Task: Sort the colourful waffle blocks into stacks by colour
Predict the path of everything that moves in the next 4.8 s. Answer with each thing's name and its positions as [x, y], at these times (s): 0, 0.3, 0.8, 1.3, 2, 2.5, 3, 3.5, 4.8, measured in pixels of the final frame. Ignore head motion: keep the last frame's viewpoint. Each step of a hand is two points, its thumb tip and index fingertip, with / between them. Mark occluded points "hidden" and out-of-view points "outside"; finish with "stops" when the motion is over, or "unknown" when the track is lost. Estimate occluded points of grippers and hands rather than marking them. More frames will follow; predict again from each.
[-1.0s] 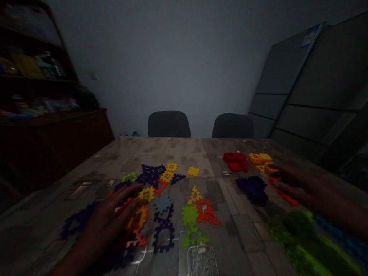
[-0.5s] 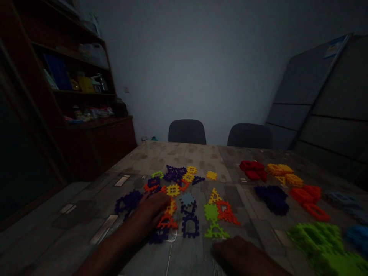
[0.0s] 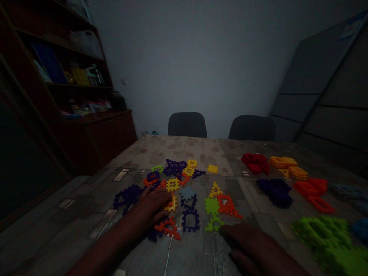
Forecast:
yellow square waffle block with arch: [171, 203] [171, 198] [193, 259] [190, 261] [190, 261] hidden hidden hidden hidden
yellow window waffle block: [173, 184] [173, 184] [173, 184] [173, 184] [175, 183] [189, 256] [191, 263] [189, 259] [187, 272]
left hand: [165, 211]/[173, 200] [171, 201]/[172, 204] [191, 241]/[192, 254] [166, 197]/[171, 190] [173, 188]/[176, 172] outside/[197, 225] outside/[199, 232] outside/[192, 221] outside/[199, 239]
right hand: [238, 253]/[220, 234] [236, 244]/[221, 227] [240, 250]/[222, 234] [234, 242]/[221, 226] [237, 243]/[222, 225] [234, 243]/[221, 233] [233, 243]/[220, 228] [234, 242]/[221, 234] unknown

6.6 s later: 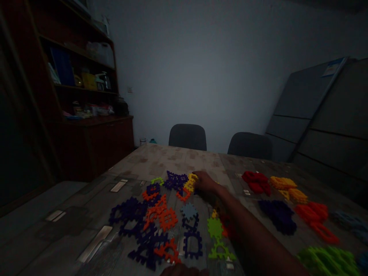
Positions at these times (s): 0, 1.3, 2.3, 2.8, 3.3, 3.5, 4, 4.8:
yellow window waffle block: [193, 179] [194, 193] outside outside outside outside outside outside
yellow window waffle block: [189, 186] [190, 202] [192, 202] [192, 202] [192, 202] [192, 202] [192, 202] [187, 201]
right hand: [191, 183]/[191, 176] [193, 194]/[192, 185] outside/[212, 270] outside/[215, 251] outside/[189, 271] outside/[190, 267] outside/[195, 251] [188, 205]/[187, 192]

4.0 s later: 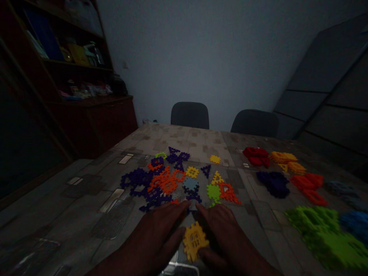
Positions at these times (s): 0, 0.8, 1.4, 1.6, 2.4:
yellow window waffle block: [192, 172] [189, 171] [198, 176] [204, 210] [194, 242]
left hand: [182, 229]/[190, 205] [200, 252]/[202, 219] [178, 220]/[187, 194] [181, 227]/[187, 196] [175, 261]/[195, 212]
right hand: [202, 250]/[194, 206] [189, 175]/[188, 164] [199, 168]/[197, 164] [205, 198]/[204, 191] [207, 267]/[196, 213]

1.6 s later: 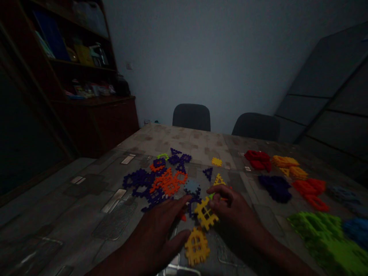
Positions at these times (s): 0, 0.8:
yellow window waffle block: [206, 212] [196, 245]
left hand: [183, 229]/[190, 198] [176, 264]/[197, 215]
right hand: [208, 200]/[206, 194] [208, 271]/[198, 215]

